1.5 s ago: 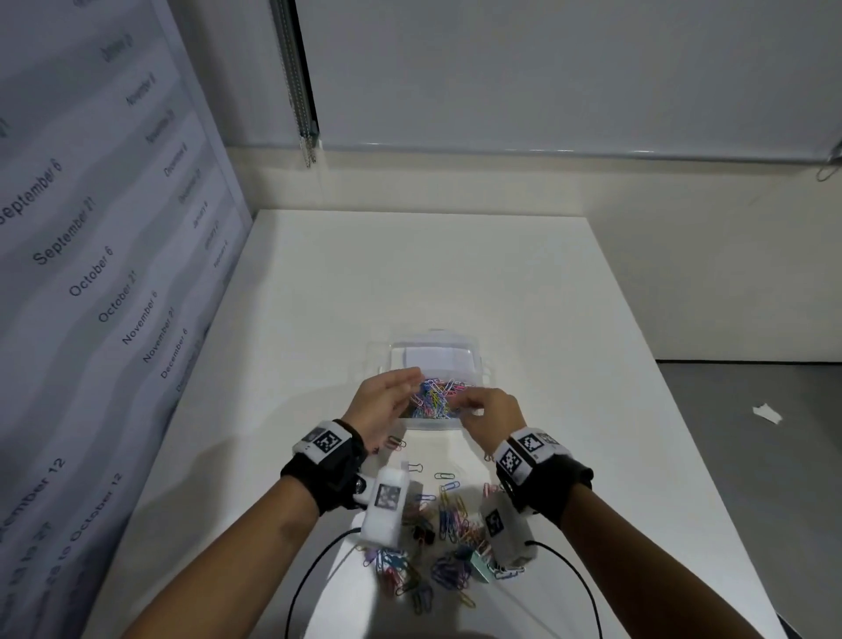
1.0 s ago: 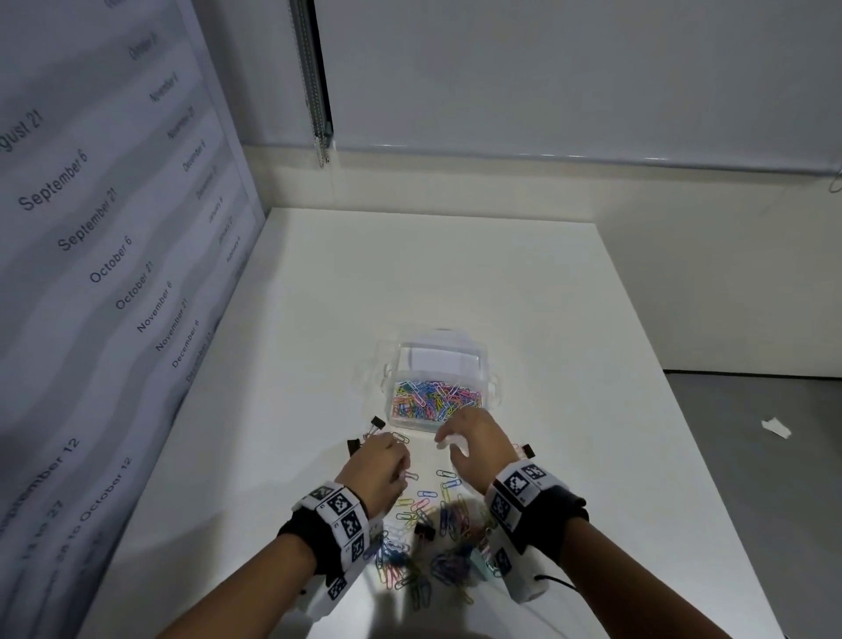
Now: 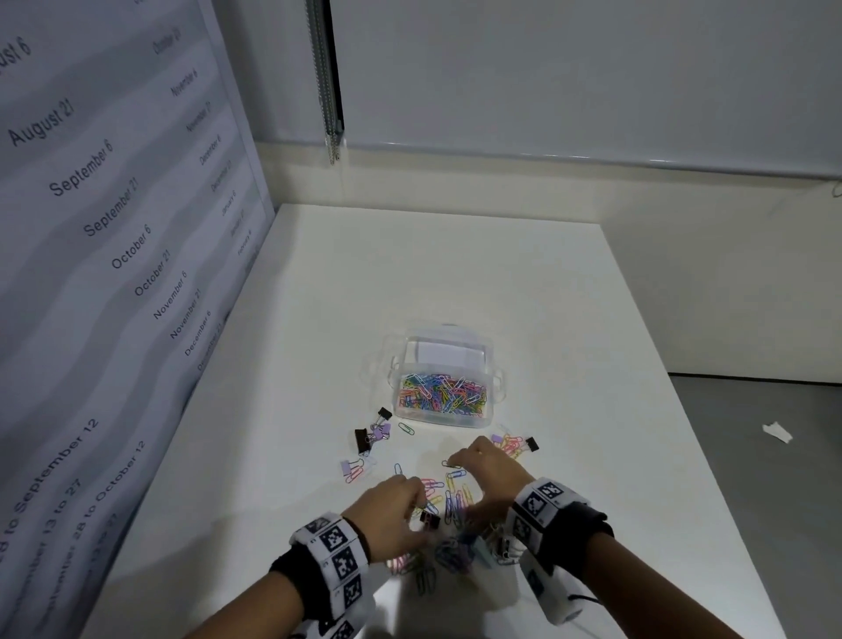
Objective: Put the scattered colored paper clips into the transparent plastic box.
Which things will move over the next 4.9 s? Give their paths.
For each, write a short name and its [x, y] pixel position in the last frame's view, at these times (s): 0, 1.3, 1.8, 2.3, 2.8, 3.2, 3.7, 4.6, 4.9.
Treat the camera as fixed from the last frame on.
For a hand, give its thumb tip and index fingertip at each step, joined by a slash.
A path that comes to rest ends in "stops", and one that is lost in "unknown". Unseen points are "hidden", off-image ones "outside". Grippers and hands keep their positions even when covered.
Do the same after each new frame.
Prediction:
black binder clip: [430, 520] [444, 499] [450, 495] [528, 456] [536, 463] [543, 468] stops
small purple binder clip: hidden hidden [378, 514] [365, 508] [352, 502] [341, 497] hidden hidden hidden
bunch of colored paper clips: hidden hidden hidden hidden hidden hidden [430, 479] [420, 442] [423, 395]
left hand: [435, 536]/[421, 509] [387, 526]/[382, 480] [391, 520]/[382, 521] [399, 479]/[401, 488] [378, 516]/[362, 471] [411, 537]/[407, 479] [434, 515]/[420, 434] [409, 445]/[412, 453] [419, 399]/[432, 392]
right hand: [461, 509]/[448, 462] [458, 494]/[439, 491] [447, 505]/[443, 484] [516, 465]/[531, 450] [513, 465]/[507, 442] [446, 494]/[433, 462] [436, 517]/[440, 451] [465, 409]/[449, 407] [426, 508]/[429, 445]

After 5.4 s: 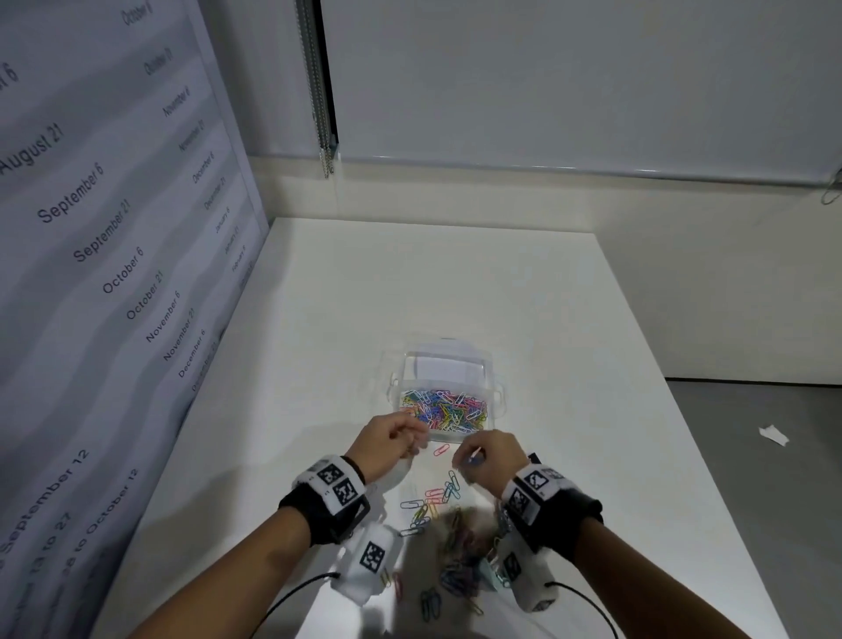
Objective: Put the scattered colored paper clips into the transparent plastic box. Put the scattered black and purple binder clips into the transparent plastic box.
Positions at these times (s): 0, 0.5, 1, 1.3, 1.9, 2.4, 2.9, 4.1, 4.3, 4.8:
bunch of colored paper clips: hidden hidden hidden [419, 512] [412, 484] [430, 418] hidden hidden hidden hidden
left hand: [408, 435]/[427, 429] [434, 523]/[431, 468] [429, 561]/[429, 481] [426, 564]/[426, 478] [419, 485]/[425, 487] [421, 409]/[435, 412] [435, 461]/[445, 441] [462, 566]/[471, 551] [453, 556]/[466, 545] [463, 549]/[458, 541]
right hand: [467, 461]/[454, 464] [476, 437]/[454, 436] [451, 514]/[440, 498] [453, 549]/[444, 491] [472, 430]/[463, 426] [460, 474]/[443, 447] [462, 522]/[453, 499] [507, 579]/[501, 554] [528, 559]/[513, 540] [492, 583]/[497, 577]

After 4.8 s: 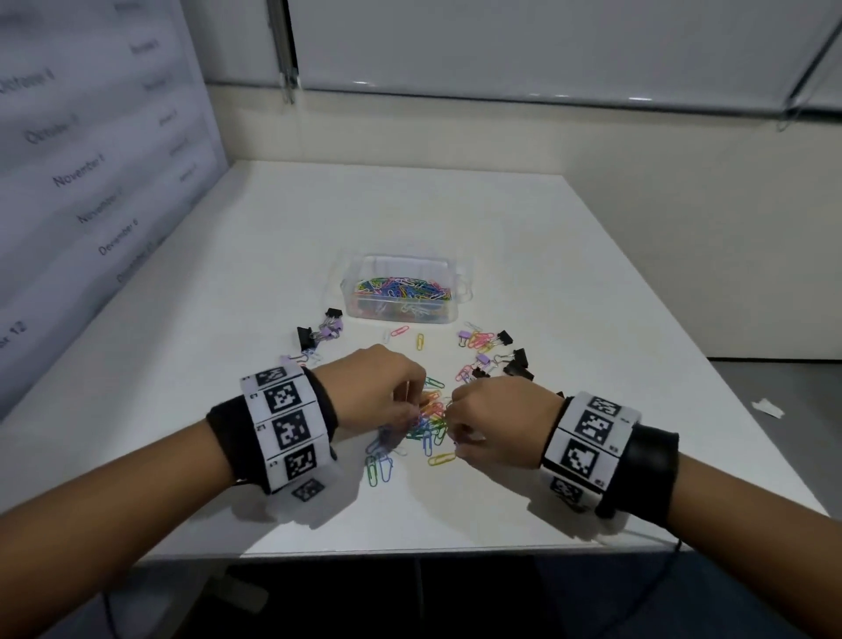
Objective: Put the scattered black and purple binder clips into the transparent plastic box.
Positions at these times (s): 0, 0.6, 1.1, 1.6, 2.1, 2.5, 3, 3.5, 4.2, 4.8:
transparent plastic box: [403, 290] [403, 290] [403, 290] [403, 290] [403, 290] [403, 290] [403, 290] [402, 296] [389, 302] [389, 302]
bunch of colored paper clips: hidden hidden [422, 408] [420, 403] [433, 382] [440, 283] hidden hidden hidden hidden
bunch of colored paper clips: hidden hidden hidden hidden [394, 421] [391, 391] [374, 285] hidden hidden hidden
left hand: [420, 405]/[416, 401] [293, 375]/[301, 373] [352, 451]/[340, 393] [386, 423]/[380, 350] [402, 464]/[406, 398] [388, 390]/[386, 386] [376, 269]/[378, 269] [371, 306]/[384, 297] [367, 451]/[377, 348] [382, 449]/[389, 373]
right hand: [455, 440]/[463, 439] [522, 355]/[530, 352] [407, 335]/[389, 318] [420, 429]/[400, 380] [432, 383]/[426, 380] [446, 274]/[437, 274] [426, 299]/[407, 297] [426, 320]/[412, 299] [418, 384]/[403, 356] [411, 440]/[398, 390]

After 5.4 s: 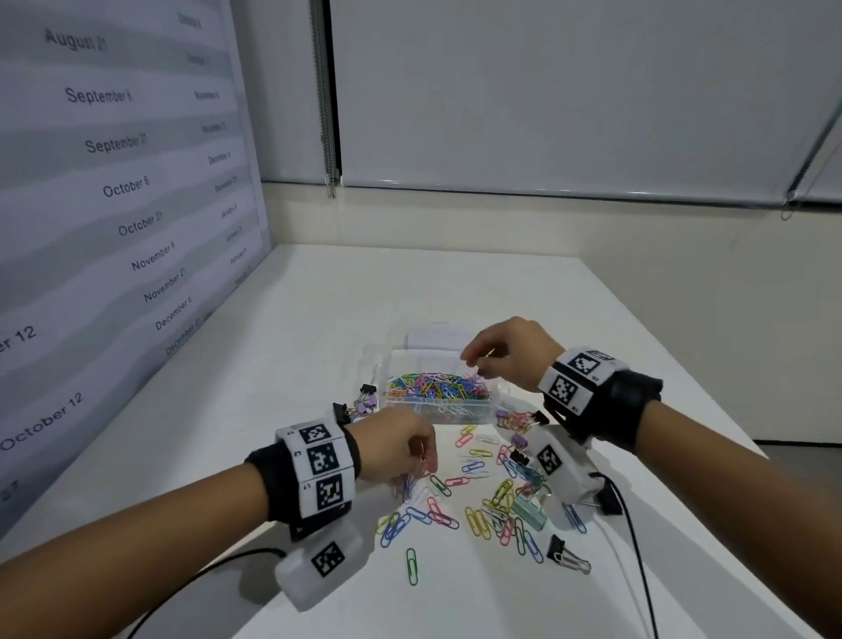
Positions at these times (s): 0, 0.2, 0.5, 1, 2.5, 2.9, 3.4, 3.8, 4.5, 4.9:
mint green binder clip: [529, 511] [529, 511] [529, 511] [529, 511] [529, 511] [532, 509] [612, 454] hidden hidden hidden
bunch of colored paper clips: [424, 464] [426, 435] [419, 370] hidden hidden hidden hidden hidden hidden hidden
left hand: [419, 460]/[433, 467] [420, 418]/[435, 428] [422, 360]/[432, 363] [418, 492]/[427, 427] [422, 373]/[434, 363] [492, 446]/[503, 435] [524, 442]/[519, 436] [530, 438]/[529, 430] [522, 469]/[515, 451] [453, 420]/[454, 408]
right hand: [479, 362]/[464, 361] [478, 365]/[457, 369] [473, 417]/[464, 417] [463, 485]/[447, 480] [496, 415]/[486, 416] [528, 525]/[508, 490] [606, 464]/[600, 446] [584, 458]/[571, 454] [554, 468]/[552, 463] [513, 455]/[503, 448]

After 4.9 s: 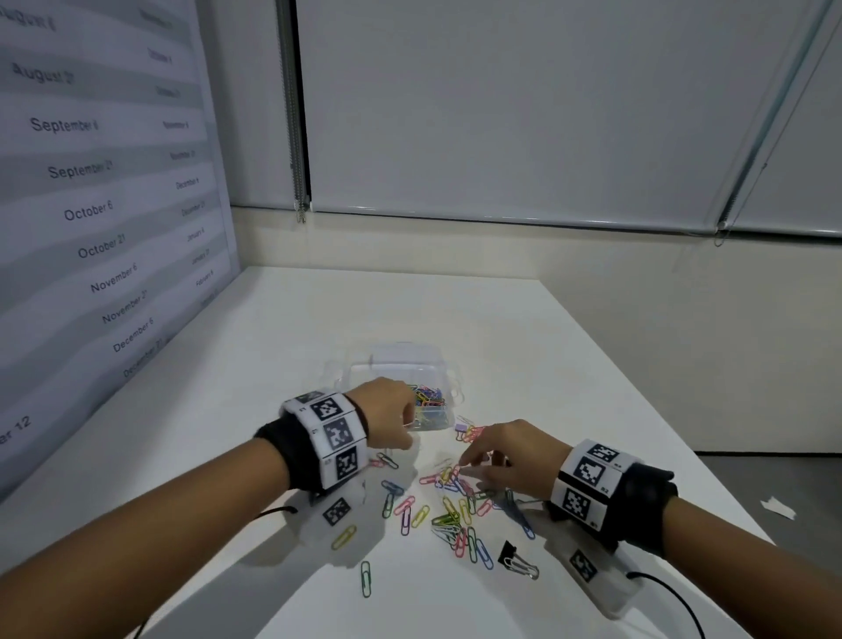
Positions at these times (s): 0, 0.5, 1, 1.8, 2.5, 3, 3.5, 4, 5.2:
bunch of colored paper clips: hidden [440, 517] [440, 517] [419, 514] [433, 399] hidden hidden hidden hidden
left hand: [409, 434]/[411, 424] [337, 452]/[341, 444] [394, 500]/[393, 451] [413, 538]/[415, 482] [403, 500]/[401, 491] [381, 378]/[387, 375] [400, 448]/[395, 441] [374, 572]/[396, 483] [368, 394]/[380, 400]
right hand: [465, 466]/[458, 461] [454, 488]/[442, 475] [556, 496]/[536, 498] [426, 521]/[422, 488] [435, 402]/[424, 398] [434, 402]/[420, 408] [418, 477]/[401, 479] [421, 542]/[401, 503] [451, 536]/[420, 478]

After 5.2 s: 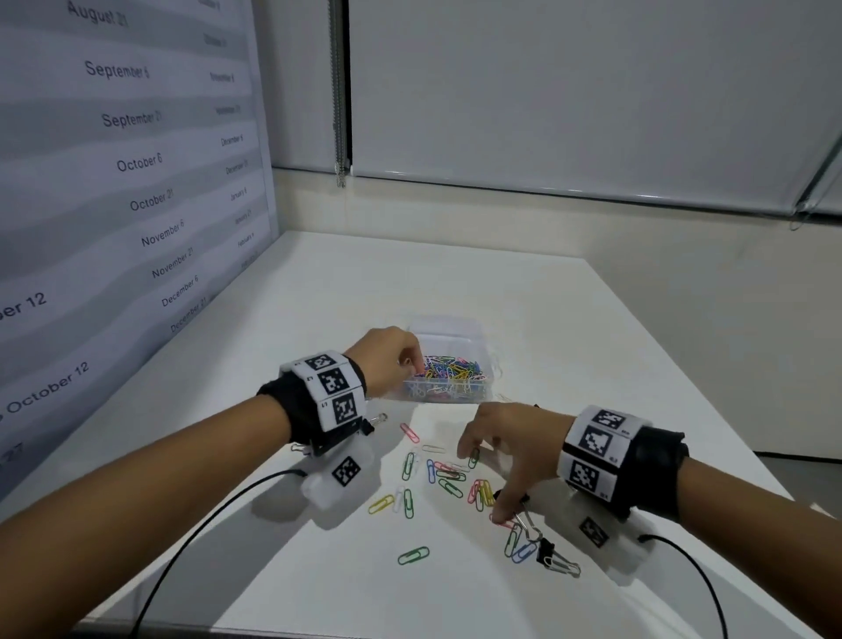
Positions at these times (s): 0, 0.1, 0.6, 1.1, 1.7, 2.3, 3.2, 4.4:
bunch of colored paper clips: [467, 485] [467, 485] [459, 476] [471, 385] hidden hidden hidden hidden
yellow paper clip: hidden hidden [489, 502] [489, 502] [489, 502] [480, 500] [474, 486] hidden
left hand: [409, 364]/[420, 371] [408, 357]/[417, 364] [422, 501]/[428, 425] [422, 505]/[434, 470] [420, 501]/[426, 484] [419, 495]/[423, 490] [419, 357]/[424, 355] [422, 562]/[420, 469]
right hand: [490, 513]/[459, 452] [487, 517]/[456, 455] [467, 479]/[459, 474] [479, 405]/[470, 399] [472, 483]/[461, 435] [485, 494]/[474, 489] [495, 494]/[481, 482] [522, 507]/[499, 486]

